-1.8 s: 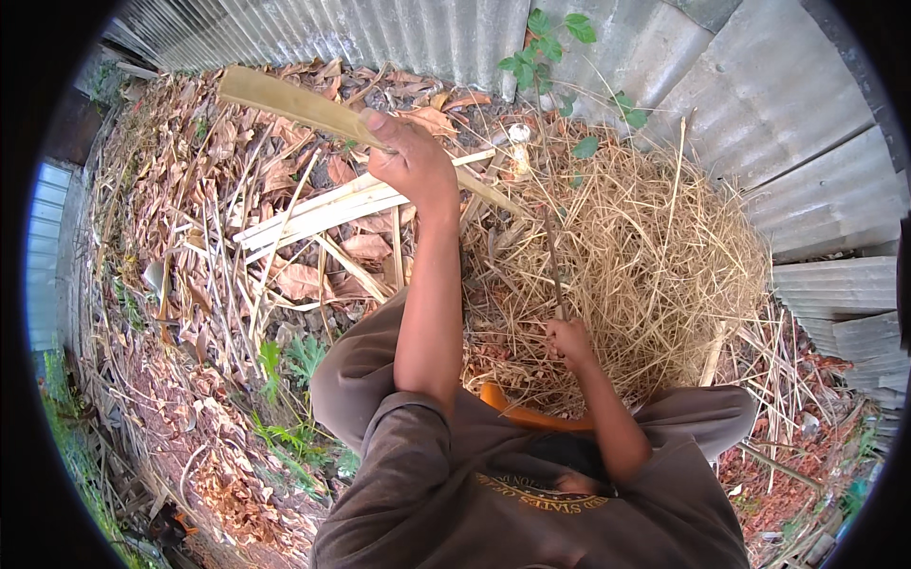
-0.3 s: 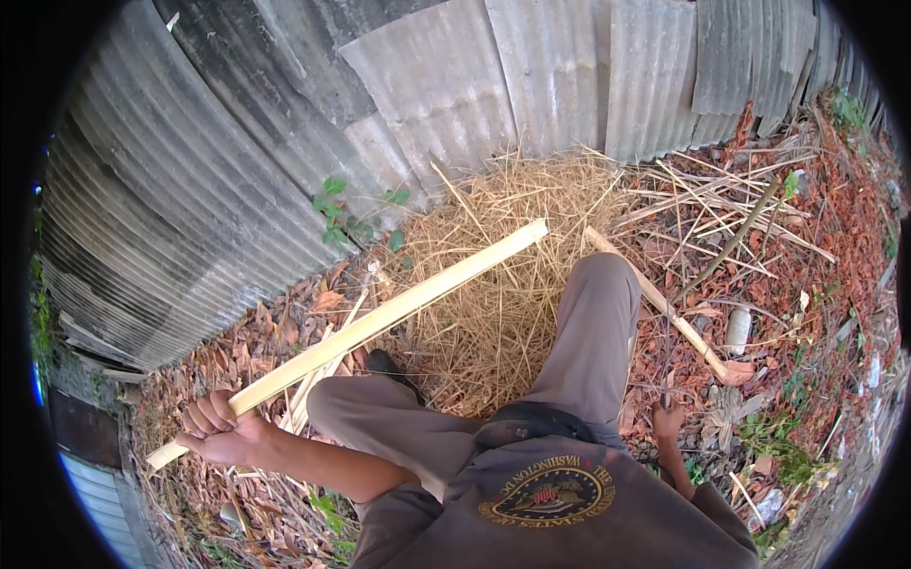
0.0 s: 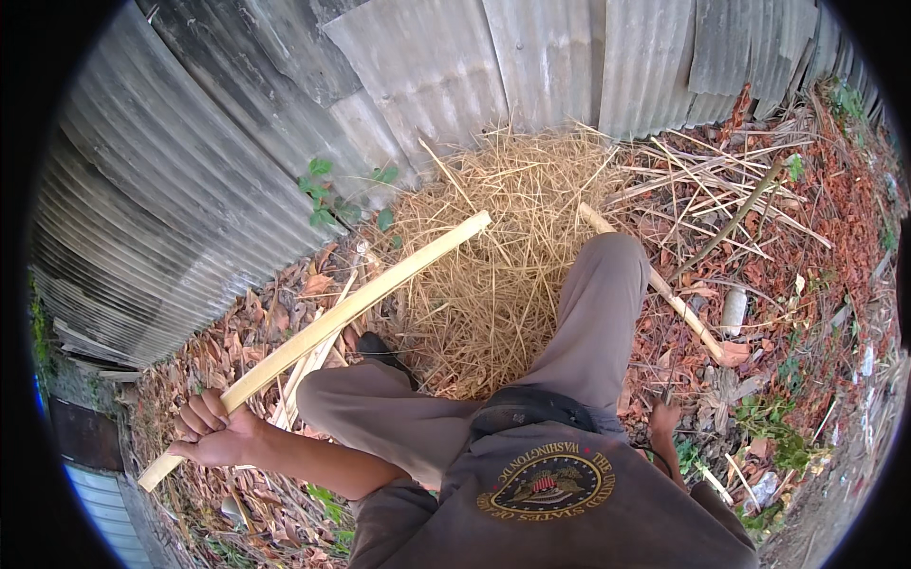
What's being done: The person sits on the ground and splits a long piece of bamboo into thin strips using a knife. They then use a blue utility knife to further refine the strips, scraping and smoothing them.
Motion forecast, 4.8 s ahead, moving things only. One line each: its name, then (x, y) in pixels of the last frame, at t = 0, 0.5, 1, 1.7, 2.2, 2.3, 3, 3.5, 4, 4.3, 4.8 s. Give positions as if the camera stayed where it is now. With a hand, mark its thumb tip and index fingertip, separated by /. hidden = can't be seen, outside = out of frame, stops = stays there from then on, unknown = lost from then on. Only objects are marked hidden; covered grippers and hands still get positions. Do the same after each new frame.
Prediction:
long flat bamboo strip: (327, 327) (310, 327) (328, 293) (355, 280) (344, 294) (348, 285) (345, 303) (381, 339) (363, 334) (409, 259) (421, 236)
blue utility knife: hidden hidden hidden hidden (603, 396) (603, 396) (632, 356) (667, 297) (567, 191) (587, 67) (639, 6)
short bamboo piece: hidden hidden hidden (635, 306) (539, 437) stops
left hand: (166, 448)/(196, 439) (173, 397)/(209, 386) (199, 367)/(230, 344) (227, 382)/(250, 358) (222, 386)/(242, 359) (223, 381)/(244, 354) (237, 377)/(259, 356) (232, 423)/(254, 419) (254, 419)/(270, 396) (372, 437)/(358, 414) (349, 357)/(346, 350)
right hand: (654, 398)/(657, 398) (651, 427)/(659, 431) (640, 412)/(655, 406) (657, 402)/(670, 400) (603, 412)/(613, 405) (611, 412)/(623, 406) (625, 404)/(638, 400) (636, 295)/(634, 295) (516, 213)/(518, 209) (536, 94)/(540, 95) (593, 13)/(586, 20)

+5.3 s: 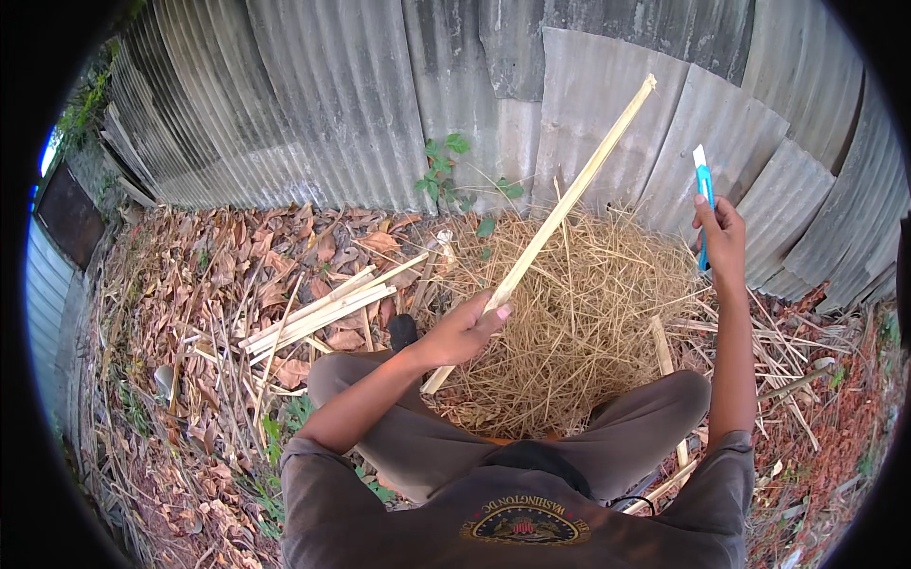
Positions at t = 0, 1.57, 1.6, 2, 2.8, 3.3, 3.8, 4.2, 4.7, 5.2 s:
long flat bamboo strip: (548, 228) (622, 208) (618, 208) (617, 212) (632, 257) (607, 273) (562, 247) (555, 253) (552, 263) (552, 264)
blue utility knife: (705, 195) (617, 258) (613, 260) (602, 280) (692, 238) (669, 240) (607, 264) (565, 294) (556, 303) (569, 283)
left hand: (510, 311)/(509, 319) (597, 230)/(598, 159) (602, 227)/(602, 154) (658, 148)/(642, 100) (553, 328)/(551, 315) (563, 322)/(567, 340) (544, 296)/(547, 292) (544, 298)/(540, 295) (537, 315)/(526, 299) (536, 318)/(526, 298)
right hand: (704, 195)/(699, 210) (596, 261)/(602, 279) (594, 262)/(602, 281) (582, 281)/(592, 292) (672, 224)/(670, 238) (654, 227)/(651, 240) (601, 262)/(612, 280) (549, 302)/(584, 299) (545, 303)/(582, 305) (551, 292)/(587, 297)

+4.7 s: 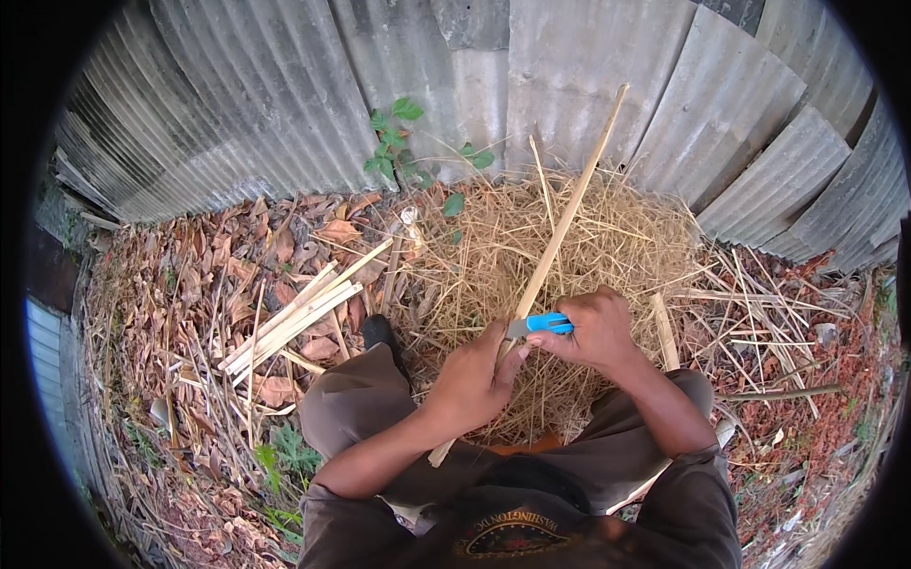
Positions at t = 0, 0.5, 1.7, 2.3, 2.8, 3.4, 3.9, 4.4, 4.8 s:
long flat bamboo strip: (538, 277) (537, 280) (535, 297) (523, 321) (526, 311) (526, 309) (530, 314) (536, 364) (543, 391)
blue utility knife: (545, 324) (561, 295) (538, 341) (537, 352) (531, 354) (540, 330) (554, 310) (598, 256) (668, 219)
left hand: (522, 353)/(507, 327) (521, 357)/(507, 327) (517, 388)/(514, 364) (504, 402)/(503, 381) (508, 391)/(509, 371) (507, 394)/(504, 372) (511, 406)/(507, 386) (499, 475)/(499, 447) (463, 529)/(463, 508)
right hand: (531, 332)/(578, 322) (538, 315)/(584, 310) (530, 339)/(577, 327) (519, 377)/(566, 362) (519, 370)/(567, 353) (525, 350)/(572, 331) (538, 335)/(587, 314) (585, 263)/(617, 271) (665, 216)/(684, 239)

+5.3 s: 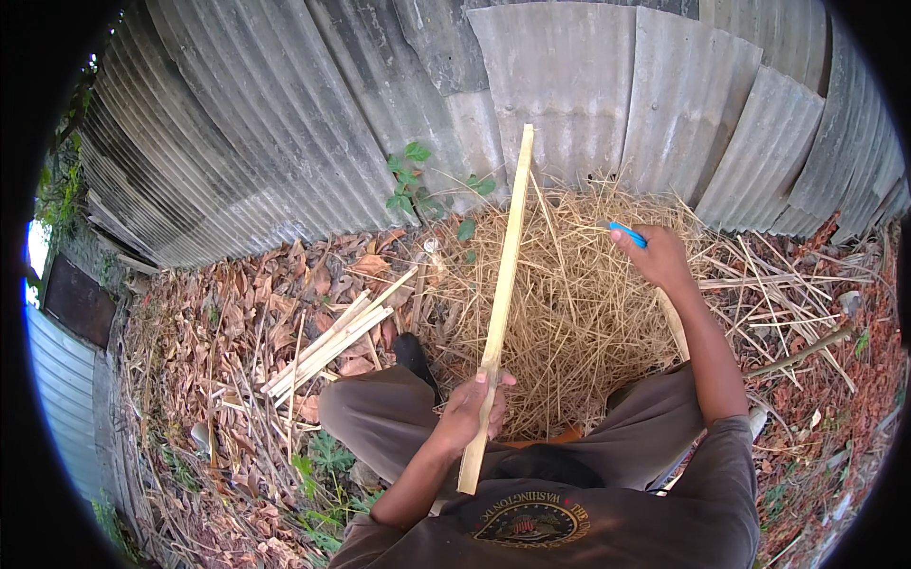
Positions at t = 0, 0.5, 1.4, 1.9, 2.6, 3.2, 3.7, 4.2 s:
long flat bamboo strip: (501, 306) (539, 300) (538, 325) (553, 367) (498, 318) (521, 300) (527, 317) (555, 351)
blue utility knife: (626, 233) (556, 326) (574, 270) (653, 219) (626, 216) (552, 297) (564, 287) (636, 206)
left hand: (480, 373)/(511, 381) (517, 345)/(545, 359) (510, 390)/(525, 404) (473, 474)/(482, 489) (474, 401)/(484, 410) (517, 360)/(528, 368) (524, 382)/(534, 386) (513, 454)/(524, 446)
right hand: (611, 239)/(635, 254) (542, 346)/(581, 329) (560, 281)/(598, 279) (639, 216)/(666, 220) (612, 216)/(634, 235) (535, 322)/(580, 307) (547, 308)/(588, 285) (625, 203)/(652, 217)

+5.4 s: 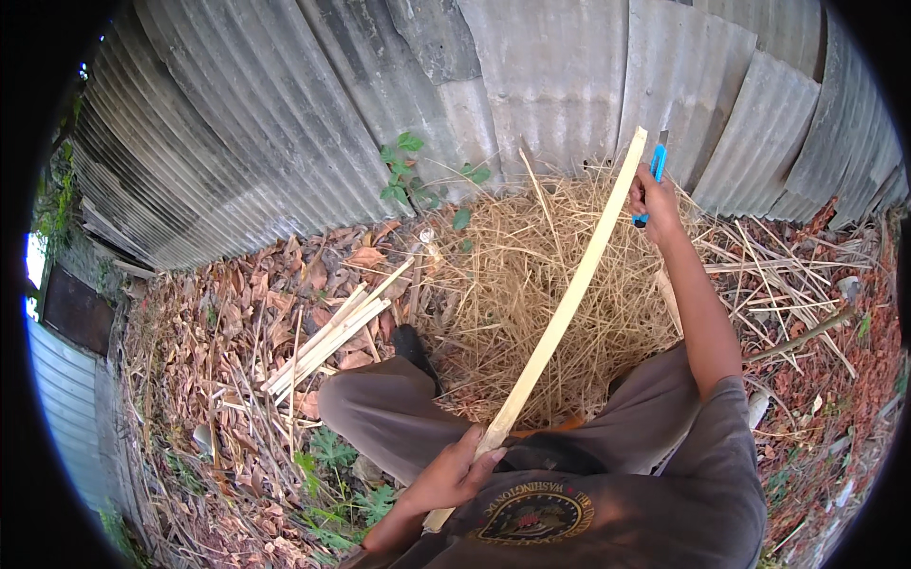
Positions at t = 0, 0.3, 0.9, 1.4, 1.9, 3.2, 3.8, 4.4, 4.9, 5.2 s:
long flat bamboo strip: (555, 330) (536, 340) (510, 290) (529, 299) (529, 323) (491, 300) (532, 296) (518, 312) (532, 334) (534, 350)
blue utility knife: (656, 168) (727, 171) (564, 296) (553, 315) (569, 259) (563, 273) (559, 296) (547, 306) (589, 238) (613, 209)
left hand: (499, 452)/(488, 443) (481, 458)/(476, 453) (496, 359)/(514, 368) (508, 355)/(528, 364) (504, 390)/(522, 406) (484, 371)/(499, 380) (514, 356)/(531, 368) (498, 368)/(513, 379) (495, 408)/(510, 424) (481, 443)/(493, 459)
right hand: (638, 162)/(634, 176) (710, 158)/(702, 173) (552, 320)/(580, 303) (540, 323)/(581, 304) (559, 266)/(598, 269) (549, 285)/(583, 282) (544, 309)/(584, 292) (531, 323)/(571, 304) (568, 254)/(605, 256) (596, 217)/(625, 227)

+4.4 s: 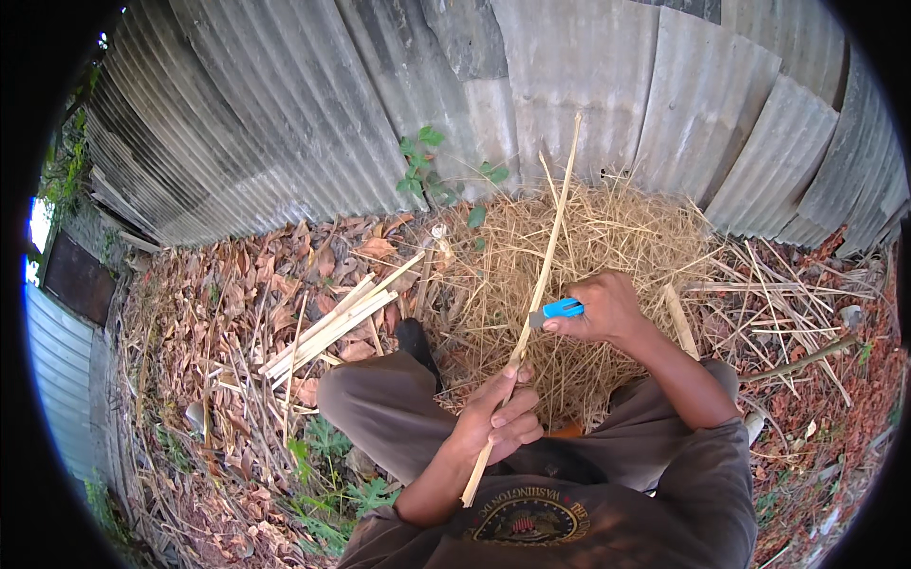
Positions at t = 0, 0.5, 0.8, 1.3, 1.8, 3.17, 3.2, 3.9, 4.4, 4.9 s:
long flat bamboo strip: (532, 313) (545, 337) (545, 353) (546, 372) (531, 376) (515, 353) (516, 356) (481, 364) (473, 306) (521, 292)
blue utility knife: (559, 310) (605, 246) (629, 219) (652, 218) (638, 229) (653, 188) (647, 192) (733, 196) (588, 249) (551, 293)
left hand: (509, 368)/(523, 380) (503, 408)/(516, 425) (485, 442)/(496, 460) (458, 467)/(471, 484) (447, 470)/(454, 485) (445, 459)/(452, 468) (446, 460)/(453, 469) (434, 464)/(444, 469) (471, 381)/(482, 387) (514, 360)/(525, 370)
right hand: (544, 326)/(582, 310) (583, 260)/(619, 265) (612, 225)/(639, 238) (641, 220)/(665, 224) (626, 235)/(651, 230) (626, 189)/(628, 180) (621, 192)/(624, 182) (719, 177)/(716, 190) (571, 271)/(597, 262) (533, 316)/(574, 304)

